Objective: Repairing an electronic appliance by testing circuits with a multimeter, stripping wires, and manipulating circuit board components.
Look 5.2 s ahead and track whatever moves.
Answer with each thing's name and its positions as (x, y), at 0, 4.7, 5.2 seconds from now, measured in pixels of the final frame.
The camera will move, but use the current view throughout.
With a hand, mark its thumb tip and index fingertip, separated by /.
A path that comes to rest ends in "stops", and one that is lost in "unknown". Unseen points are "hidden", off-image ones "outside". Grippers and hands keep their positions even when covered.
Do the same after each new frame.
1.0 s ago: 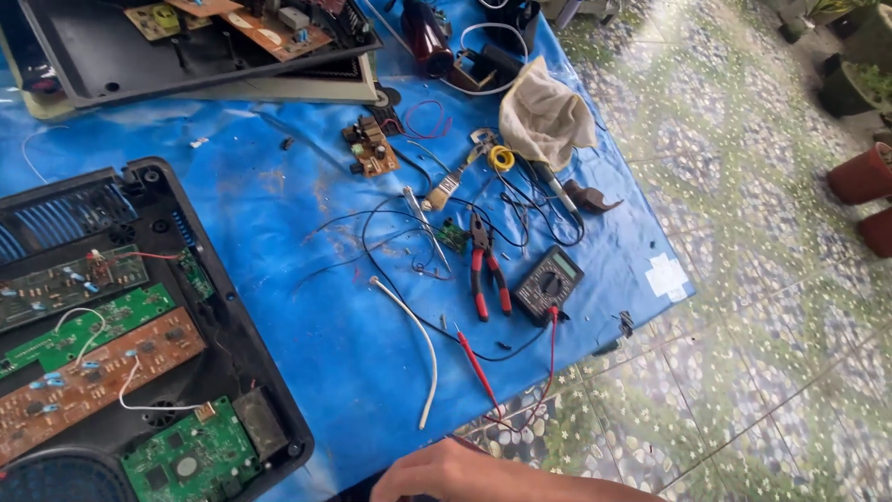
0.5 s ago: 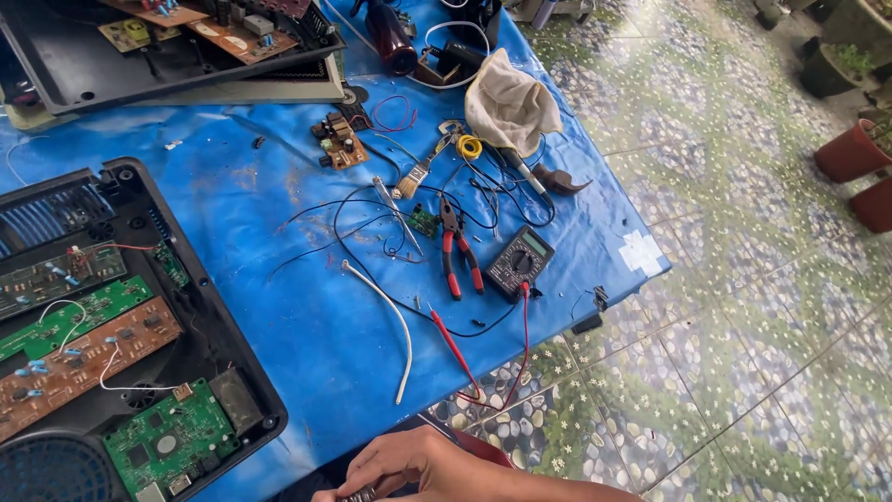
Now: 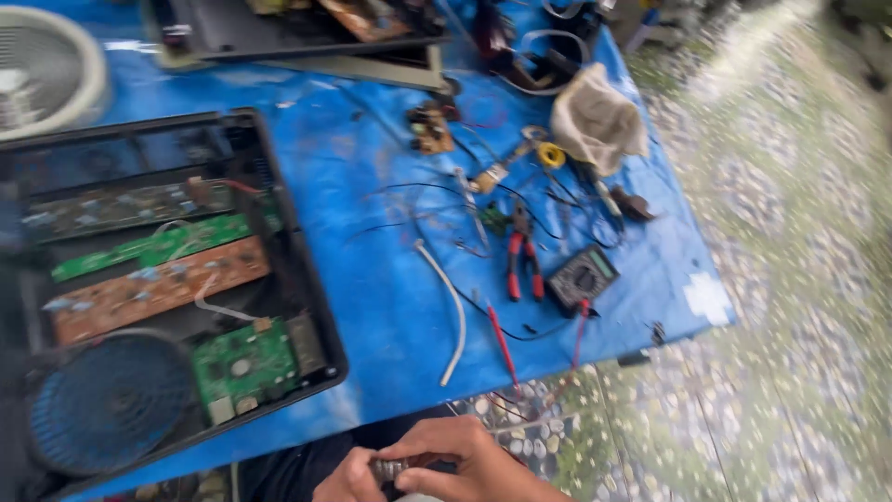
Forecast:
black appliance casing with circuit boards: (156, 290) outside outside
right hand: (391, 473)/(374, 451) outside (59, 417)/(47, 357)

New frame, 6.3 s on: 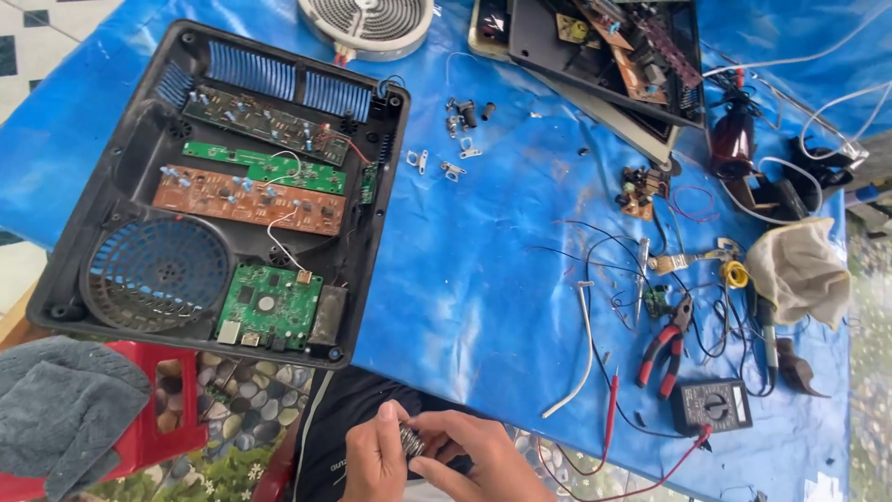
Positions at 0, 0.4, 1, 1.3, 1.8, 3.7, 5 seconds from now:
bunch of small metal springs: (410, 441) (451, 422) (480, 417) (491, 400) (528, 390) (491, 362) (500, 321)
left hand: (388, 408)/(410, 435) (422, 397)/(430, 432) (448, 395)/(438, 420) (449, 366)/(461, 393) unknown
right hand: (410, 462)/(403, 422) (473, 422)/(453, 411) (520, 406)/(517, 446) (529, 413)/(520, 387) (536, 404)/(540, 384) (546, 370)/(530, 346) (530, 333)/(516, 318)

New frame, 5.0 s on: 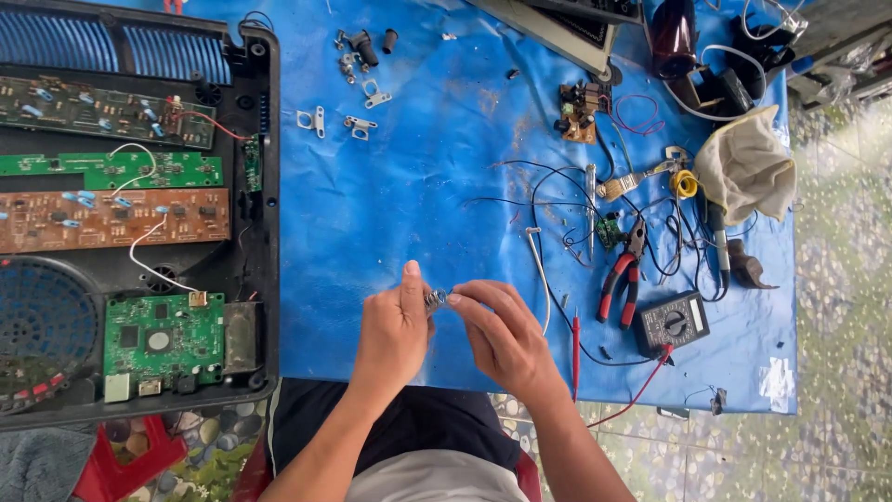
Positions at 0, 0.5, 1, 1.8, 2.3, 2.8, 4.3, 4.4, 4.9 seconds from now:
bunch of small metal springs: (433, 298) (427, 359) hidden hidden hidden hidden hidden hidden hidden
small metal coil spring: hidden (418, 233) (163, 65) (144, 98) stops
thin red connector wire: (213, 121) (213, 121) (213, 121) (213, 121) (212, 118) (229, 110) (202, 105) (204, 110) (220, 107)
left hand: (414, 265)/(431, 327) (408, 335)/(401, 381) (424, 389)/(408, 441) (406, 403)/(417, 382) (400, 383)/(399, 410) (404, 381)/(406, 404) (306, 474)/(316, 463) (262, 440)/(277, 437) (215, 182)/(210, 226)
right hand: (466, 307)/(447, 296) (427, 245)/(416, 221) (177, 60)/(153, 45) (180, 84)/(134, 44) (233, 150)/(232, 148) (278, 133)/(245, 151) (193, 116)/(205, 117) (201, 119)/(207, 120) (217, 118)/(223, 115)

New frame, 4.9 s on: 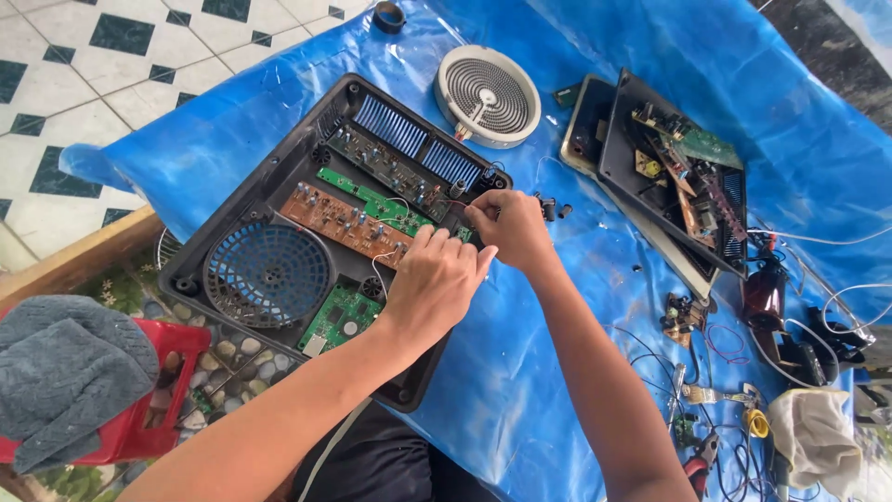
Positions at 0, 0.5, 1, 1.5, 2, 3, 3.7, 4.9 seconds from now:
left hand: (495, 253)/(462, 275) (489, 266)/(454, 284) stops
right hand: (468, 211)/(469, 211) (465, 203)/(463, 202) (466, 207)/(463, 205) (466, 210)/(466, 211) (458, 204)/(459, 203) (451, 202)/(448, 197) (454, 208)/(447, 202) (464, 207)/(460, 209)

